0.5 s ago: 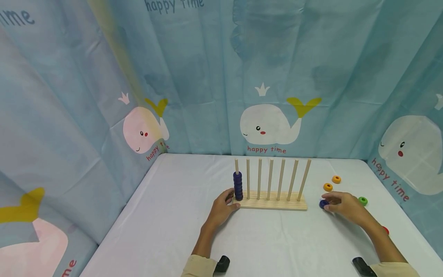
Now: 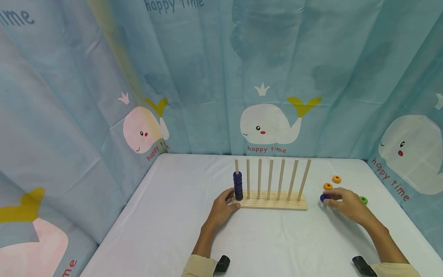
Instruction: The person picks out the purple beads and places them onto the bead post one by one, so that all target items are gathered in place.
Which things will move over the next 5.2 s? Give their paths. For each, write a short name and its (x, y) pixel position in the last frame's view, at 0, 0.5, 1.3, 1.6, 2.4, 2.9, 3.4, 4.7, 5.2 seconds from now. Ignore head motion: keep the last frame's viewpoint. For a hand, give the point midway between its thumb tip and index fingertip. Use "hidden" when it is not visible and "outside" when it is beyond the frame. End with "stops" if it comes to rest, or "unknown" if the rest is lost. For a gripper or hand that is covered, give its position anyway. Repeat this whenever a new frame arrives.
purple bead: (324, 198) (325, 189) (323, 173) (322, 168) (309, 157) (293, 154) (275, 154) (246, 156) (240, 158)
right hand: (323, 200) (323, 191) (323, 174) (322, 169) (308, 158) (291, 155) (272, 155) (242, 156) (236, 159)

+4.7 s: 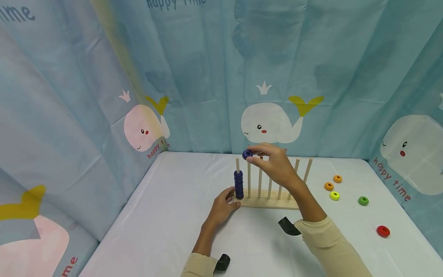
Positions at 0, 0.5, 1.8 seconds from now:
purple bead: (247, 155) (241, 157) (237, 168)
right hand: (244, 155) (237, 158) (233, 157)

